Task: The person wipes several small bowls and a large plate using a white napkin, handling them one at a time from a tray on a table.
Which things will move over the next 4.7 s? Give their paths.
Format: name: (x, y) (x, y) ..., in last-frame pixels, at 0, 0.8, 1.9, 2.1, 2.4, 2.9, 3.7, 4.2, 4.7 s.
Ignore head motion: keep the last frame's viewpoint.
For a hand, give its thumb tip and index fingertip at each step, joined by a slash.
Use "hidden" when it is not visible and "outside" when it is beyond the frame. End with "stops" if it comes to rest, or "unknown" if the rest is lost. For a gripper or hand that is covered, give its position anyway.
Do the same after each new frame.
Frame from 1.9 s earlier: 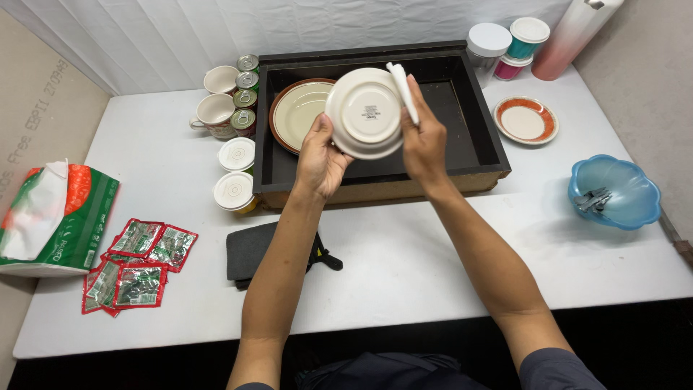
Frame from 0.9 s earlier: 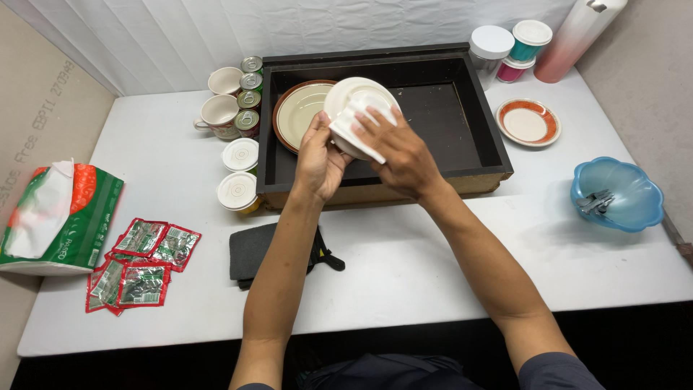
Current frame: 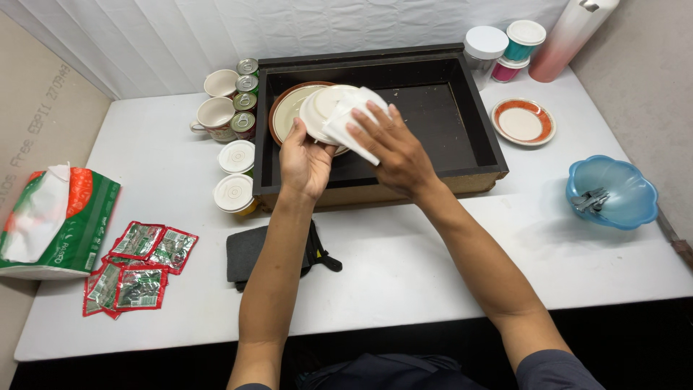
small orange-rimmed bowl: (339, 116) (341, 114) (345, 116) (347, 117) (346, 116) (344, 118) (349, 132) (389, 132) (367, 130)
white napkin: (354, 121) (377, 108) (378, 107) (363, 119) (365, 116) (366, 120) (365, 128) (401, 97) (394, 103)
left hand: (294, 119)/(318, 106) (291, 120)/(316, 108) (295, 119)/(322, 108) (298, 119)/(325, 109) (295, 120)/(320, 110) (296, 120)/(323, 108) (302, 120)/(329, 117) (351, 126)/(360, 101) (331, 123)/(348, 117)
right hand: (356, 153)/(342, 131) (379, 133)/(371, 109) (380, 133)/(376, 107) (368, 147)/(358, 129) (374, 141)/(365, 118) (371, 145)/(358, 128) (365, 151)/(356, 131) (402, 112)/(401, 102) (397, 114)/(400, 93)

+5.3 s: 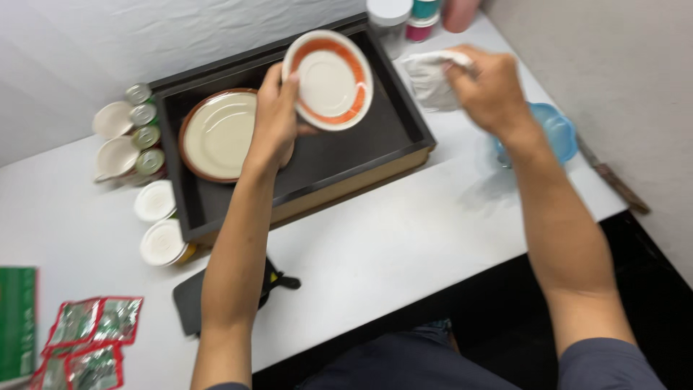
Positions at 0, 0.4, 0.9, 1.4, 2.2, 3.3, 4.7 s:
small orange-rimmed bowl: (328, 80) (441, 58) (439, 74) (436, 82) (443, 80) (478, 72) (485, 75)
small orange-rimmed bowl: (440, 83) (440, 83) (440, 83) (440, 83) (449, 79) (485, 71) hidden
white napkin: (434, 79) (493, 76) (481, 88) (478, 95) (483, 92) (525, 85) (497, 175)
blue plastic bowl with cutlery: (541, 135) (541, 135) (541, 135) (541, 135) (541, 135) (541, 135) (450, 96)
left hand: (292, 74)/(302, 64) (426, 23)/(428, 31) (427, 47)/(419, 48) (419, 59)/(416, 56) (430, 64)/(419, 63) (459, 77)/(445, 65) (431, 74)/(426, 59)
right hand: (450, 66)/(441, 56) (486, 46)/(487, 55) (472, 70)/(476, 75) (468, 78)/(472, 77) (478, 70)/(487, 75) (530, 54)/(533, 48) (487, 145)/(476, 139)

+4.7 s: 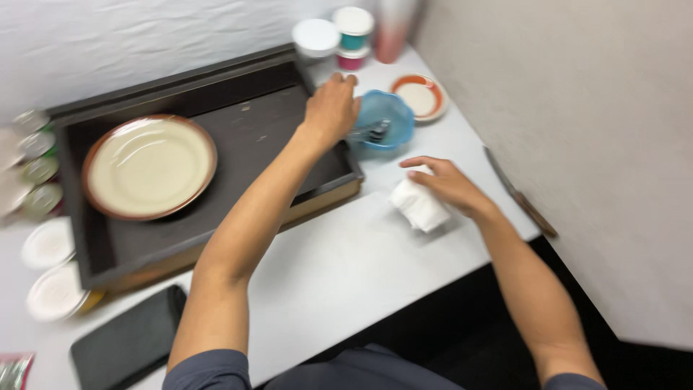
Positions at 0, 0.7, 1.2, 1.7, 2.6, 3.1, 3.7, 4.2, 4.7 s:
white napkin: (419, 202) (189, 163) (189, 158) (196, 143) (258, 168) (279, 172) (259, 148) (235, 169) (235, 153)
large brown-rimmed plate: (149, 167) (150, 168) (155, 164) (161, 161) (210, 161) (204, 164) stops
left hand: (356, 102)/(351, 87) (111, 208)/(79, 197) (110, 200)/(88, 192) (105, 205)/(89, 185) (122, 213)/(155, 183) (118, 194)/(151, 173) (123, 195)/(159, 176) stops
right hand: (409, 174)/(400, 166) (174, 145)/(173, 145) (176, 136)/(177, 137) (189, 122)/(187, 123) (259, 137)/(253, 131) (286, 157)/(277, 148) (261, 143)/(249, 136) (234, 163)/(233, 145) (236, 149)/(235, 162)

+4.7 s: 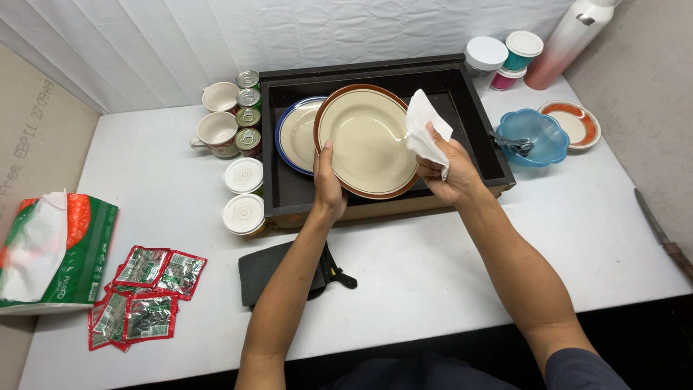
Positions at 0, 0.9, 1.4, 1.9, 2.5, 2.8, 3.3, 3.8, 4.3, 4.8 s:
white napkin: (427, 130) (430, 130) (422, 138) (439, 138) (385, 183) (413, 141) (415, 160) (393, 187) (403, 177) (391, 195)
large brown-rimmed plate: (367, 142) (365, 140) (364, 138) (365, 139) (371, 139) (376, 145) (372, 145) (375, 143) (374, 146) (382, 151)
left hand: (329, 144)/(341, 136) (325, 144)/(339, 135) (324, 143)/(337, 135) (325, 142)/(338, 134) (316, 142)/(339, 131) (319, 143)/(343, 129) (315, 146)/(339, 131) (315, 144)/(339, 128) (316, 146)/(338, 130) (322, 143)/(352, 133)
right hand: (430, 126)/(423, 138) (434, 121)/(426, 112) (426, 127)/(412, 132) (430, 132)/(417, 139) (394, 209)/(369, 186) (397, 167)/(392, 140) (406, 191)/(398, 168) (392, 214)/(381, 190) (400, 205)/(384, 183) (401, 218)/(381, 193)

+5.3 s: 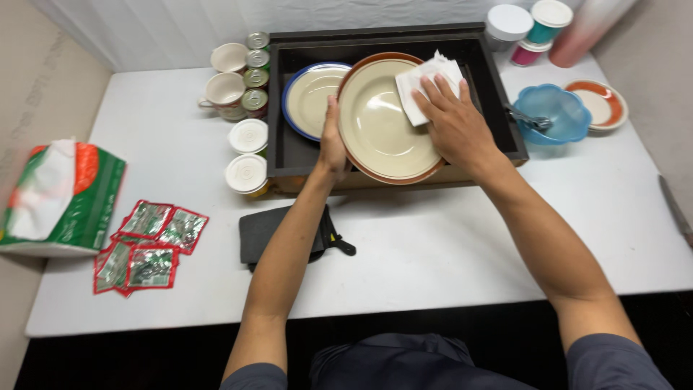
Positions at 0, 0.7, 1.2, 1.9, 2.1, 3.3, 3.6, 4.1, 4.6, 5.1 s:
white napkin: (429, 89) (420, 157) (435, 140) (430, 97) (362, 90) (428, 115) (368, 91) (406, 158) (407, 149) (426, 93)
large brown-rimmed plate: (397, 118) (394, 112) (395, 119) (394, 122) (397, 119) (383, 113) (398, 118) stops
right hand: (436, 121)/(414, 92) (431, 181)/(413, 156) (450, 163)/(419, 138) (437, 129)/(414, 98) (380, 114)/(350, 84) (432, 139)/(417, 109) (378, 111)/(353, 92) (417, 174)/(400, 142) (420, 165)/(401, 136) (424, 120)/(413, 83)

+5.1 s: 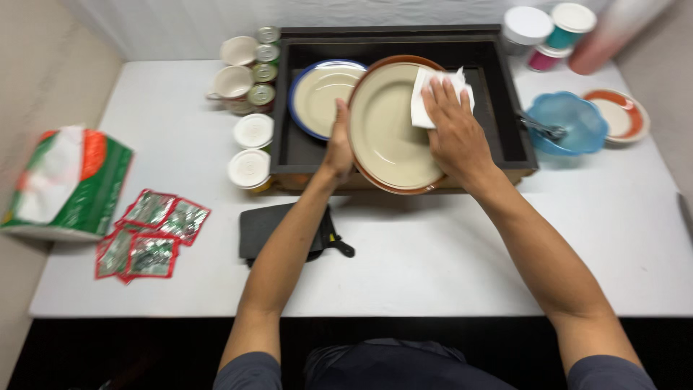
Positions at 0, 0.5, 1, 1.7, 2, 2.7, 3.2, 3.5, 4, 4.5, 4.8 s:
white napkin: (440, 97) (413, 174) (380, 134) (388, 148) (421, 116) (442, 106) (438, 89) (425, 174) (445, 151) (365, 121) (423, 172)
right hand: (436, 126)/(426, 88) (427, 195)/(399, 170) (394, 158)/(367, 122) (402, 171)/(377, 138) (426, 147)/(407, 113) (443, 137)/(426, 104) (442, 113)/(425, 77) (430, 197)/(416, 163) (454, 179)/(435, 150) (383, 151)/(357, 117) (437, 192)/(410, 172)

